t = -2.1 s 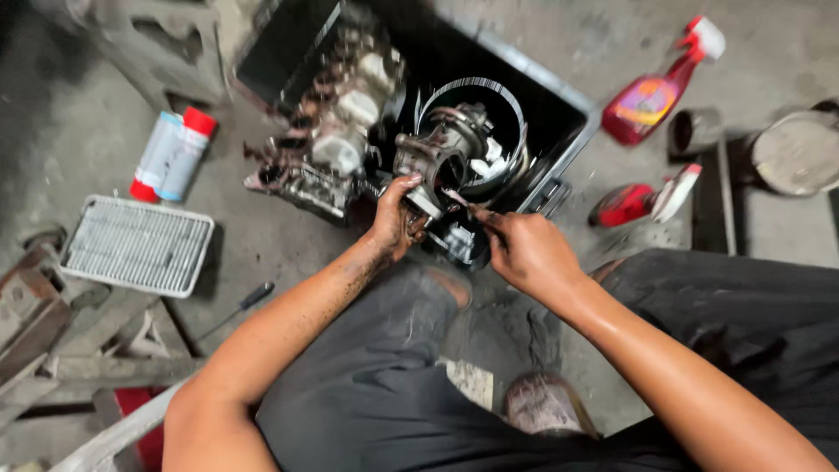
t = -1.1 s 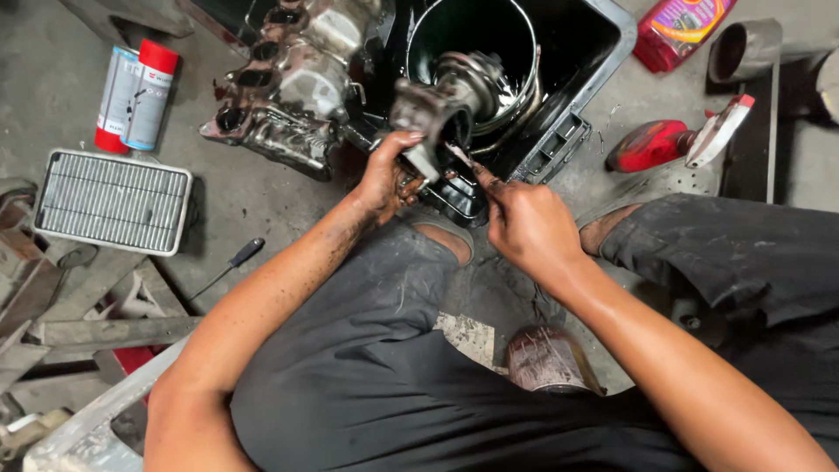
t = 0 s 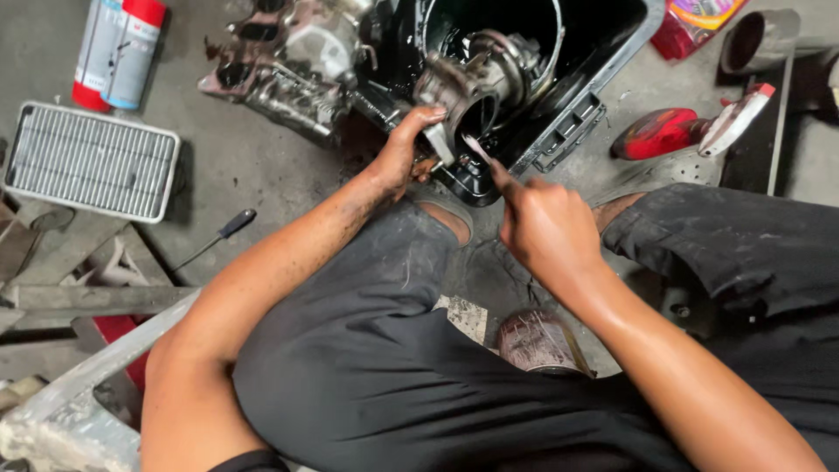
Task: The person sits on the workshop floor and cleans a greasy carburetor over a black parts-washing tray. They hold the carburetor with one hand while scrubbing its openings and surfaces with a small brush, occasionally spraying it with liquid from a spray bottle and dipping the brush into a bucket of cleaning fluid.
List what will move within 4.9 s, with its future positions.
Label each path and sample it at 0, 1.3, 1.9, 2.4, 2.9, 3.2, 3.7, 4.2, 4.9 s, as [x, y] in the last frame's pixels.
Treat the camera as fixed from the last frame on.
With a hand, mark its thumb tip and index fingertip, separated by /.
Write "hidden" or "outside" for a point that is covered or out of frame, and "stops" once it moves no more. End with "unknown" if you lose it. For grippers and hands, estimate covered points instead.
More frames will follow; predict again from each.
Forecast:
greasy metal carburetor: [468, 92] [466, 98] [466, 104] [466, 105] [457, 96] [459, 100] [447, 100] [445, 108] [444, 106]
small pink-handled brush: [490, 160] [476, 174] [473, 187] [469, 193] [490, 173] [472, 178] [468, 172] [460, 165] [466, 160]
left hand: [433, 110]/[446, 124] [428, 124]/[439, 144] [426, 136]/[431, 157] [424, 141]/[431, 148] [421, 133]/[429, 147] [414, 135]/[423, 151] [398, 140]/[402, 159] [391, 149]/[398, 158] [392, 148]/[398, 162]
right hand: [510, 200]/[490, 163] [496, 196]/[485, 186] [496, 208]/[487, 195] [492, 216]/[483, 203] [496, 219]/[492, 189] [485, 206]/[470, 199] [474, 205]/[467, 186] [454, 200]/[466, 186] [455, 200]/[462, 188]

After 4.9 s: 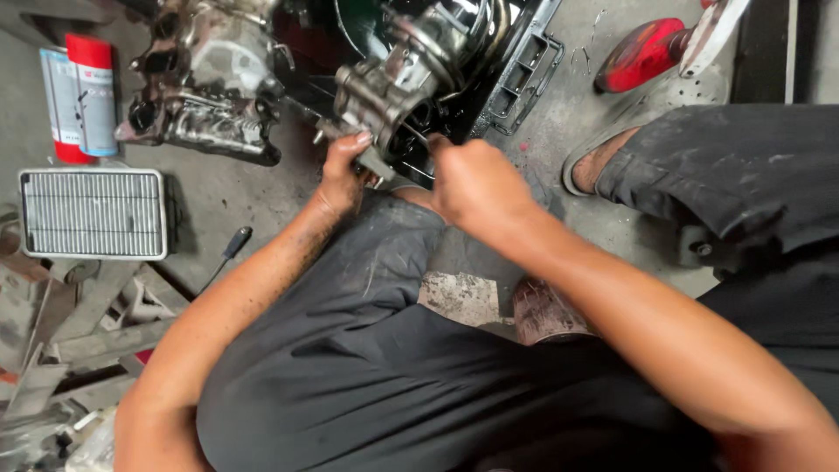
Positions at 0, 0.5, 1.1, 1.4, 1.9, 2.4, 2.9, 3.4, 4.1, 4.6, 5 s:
greasy metal carburetor: [400, 83] [396, 75] [396, 77] [397, 80] [394, 69] [404, 73] [400, 70] [397, 85] [369, 61] [367, 61] [368, 17]
small pink-handled brush: [423, 140] [411, 158] [404, 169] [405, 171] [424, 153] [418, 140] [406, 167] [414, 148] [460, 84] [480, 108] [480, 108]
left hand: [357, 140]/[368, 153] [360, 133]/[369, 146] [366, 136]/[376, 141] [366, 136]/[374, 135] [362, 130]/[374, 133] [373, 119]/[385, 125] [373, 119]/[386, 119] [355, 137]/[370, 137] [338, 119]/[356, 130] [337, 115]/[353, 120] [340, 92]/[361, 102]
right hand: [420, 186]/[429, 170] [413, 194]/[439, 150] [411, 187]/[427, 172] [430, 185]/[435, 178] [456, 194]/[449, 180] [466, 187]/[444, 131] [426, 187]/[440, 175] [434, 184]/[436, 184] [504, 121]/[497, 80] [596, 128]/[655, 95] [641, 18]/outside

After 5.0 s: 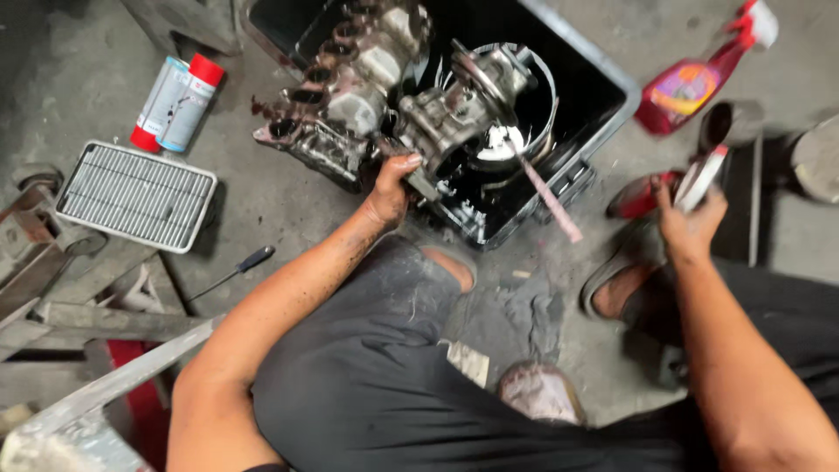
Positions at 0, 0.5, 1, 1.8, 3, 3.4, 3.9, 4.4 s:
greasy metal carburetor: [452, 111] [501, 15] [483, 111] [478, 104] [484, 103] [480, 103] [453, 103] [459, 114]
red spray bottle with grimy white trigger: [665, 193] [674, 274] [575, 283] [563, 284] [571, 267] [576, 270] [579, 269] [575, 278]
left hand: [412, 156]/[424, 168] [447, 66]/[464, 66] [455, 154]/[457, 139] [444, 149]/[452, 137] [450, 160]/[456, 142] [446, 159]/[449, 139] [424, 150]/[449, 136] [435, 166]/[430, 129]
right hand: [652, 169]/[677, 164] [605, 235]/[602, 206] [503, 239]/[524, 231] [497, 238]/[522, 227] [507, 229]/[532, 217] [508, 232]/[530, 216] [507, 234]/[527, 211] [501, 246]/[520, 219]

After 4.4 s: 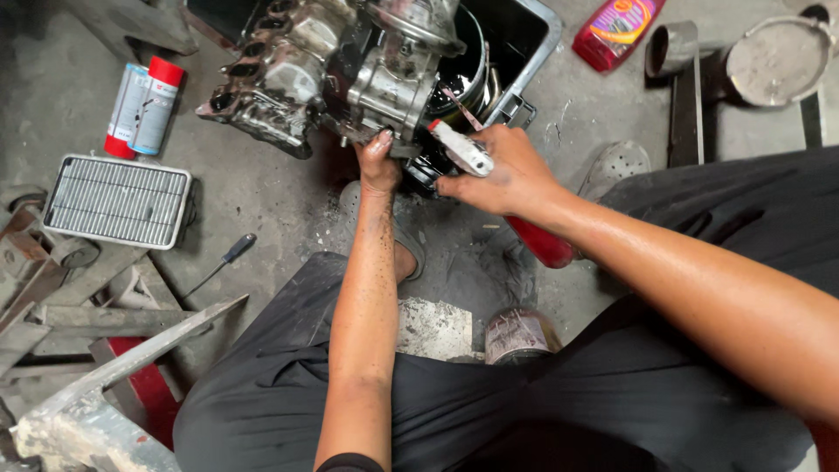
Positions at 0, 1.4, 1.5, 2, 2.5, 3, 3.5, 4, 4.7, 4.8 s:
greasy metal carburetor: [400, 72] [424, 62] [432, 62] [439, 76] [435, 78] [436, 80] [440, 85] [441, 83] [435, 81] [433, 83]
red spray bottle with grimy white trigger: [509, 203] [555, 192] [551, 183] [532, 187] [524, 185] [518, 182] [524, 185] [532, 178] [520, 184] [518, 187]
left hand: [384, 127]/[375, 92] [442, 116]/[372, 67] [453, 125]/[381, 71] [458, 144]/[391, 84] [453, 147]/[384, 85] [455, 143]/[384, 84] [453, 149]/[391, 82] [452, 145]/[395, 76] [449, 144]/[383, 84] [450, 149]/[376, 89]
right hand: [442, 186]/[462, 161] [479, 175]/[500, 162] [473, 171]/[490, 153] [460, 168]/[473, 146] [451, 170]/[470, 145] [453, 165]/[470, 136] [455, 162]/[472, 137] [463, 155]/[481, 132] [449, 164]/[467, 140] [449, 168]/[467, 147]

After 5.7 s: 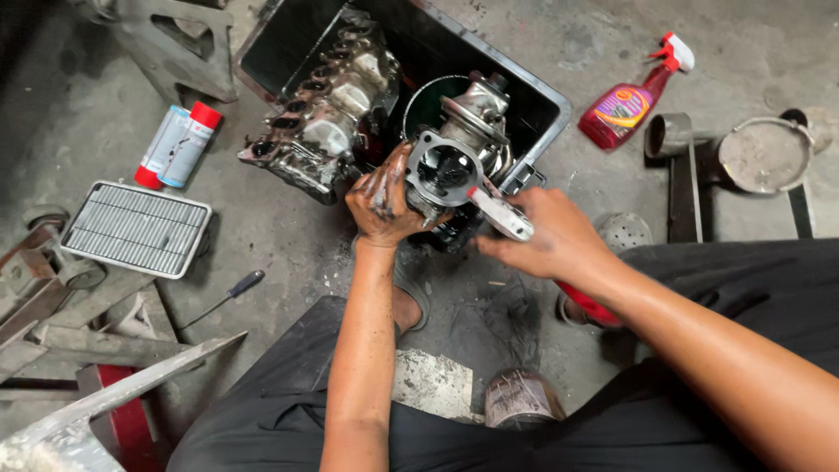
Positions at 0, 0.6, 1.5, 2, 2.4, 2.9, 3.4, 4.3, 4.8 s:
greasy metal carburetor: [459, 147] [472, 142] [453, 132] [394, 115] [416, 142] [419, 132] [410, 151] stops
small pink-handled brush: hidden [497, 196] [497, 196] [497, 196] [497, 196] [497, 196] [492, 168] [460, 128] [469, 128]
red spray bottle with grimy white trigger: [551, 265] [567, 230] [562, 232] [600, 170] [597, 181] [601, 187] stops
left hand: [460, 203]/[405, 145] [462, 203]/[427, 128] [457, 188]/[408, 131] [363, 157]/[376, 148] [386, 175]/[398, 167] [391, 167]/[400, 157] [379, 178]/[393, 170] [379, 199]/[394, 198] [385, 189]/[401, 193]
right hand: [483, 249]/[503, 226] [506, 212]/[518, 205] [504, 218]/[516, 204] [580, 145]/[604, 143] [581, 155]/[604, 159] [598, 228]/[627, 215] [499, 208]/[508, 186] [487, 137]/[489, 130] [493, 137]/[492, 123]

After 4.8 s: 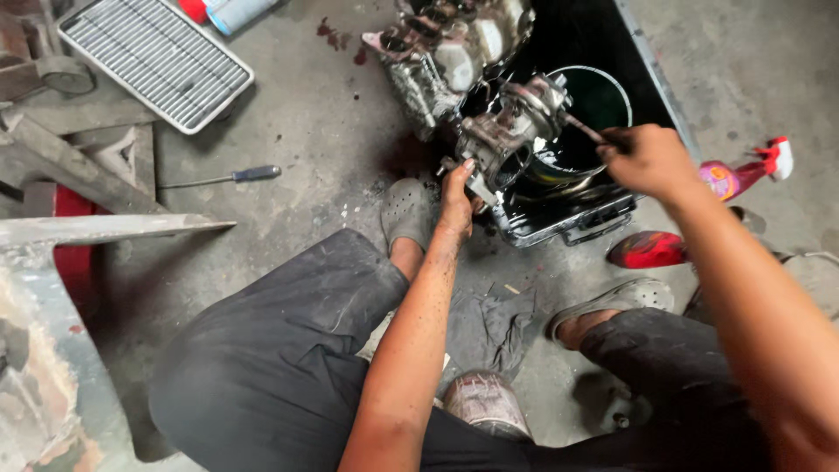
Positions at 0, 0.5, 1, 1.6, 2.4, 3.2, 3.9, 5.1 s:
greasy metal carburetor: [509, 128] [496, 144] [506, 132] [493, 122] [516, 139] [522, 131] [591, 186] [592, 192]
small pink-handled brush: [593, 134] [592, 147] [591, 161] [539, 181] [559, 207] [576, 211] [622, 246] [589, 241]
left hand: [468, 152]/[478, 162] [458, 172]/[472, 173] [464, 157]/[469, 155] [456, 152]/[467, 150] [491, 152]/[484, 154] [478, 144]/[487, 158] [549, 163]/[557, 181] [555, 162]/[567, 174]
right hand: [597, 154]/[598, 139] [547, 149]/[552, 138] [618, 179]/[604, 164] [554, 231]/[537, 180] [568, 235]/[553, 207] [578, 245]/[566, 212] [611, 291]/[608, 252] [570, 273]/[572, 244]

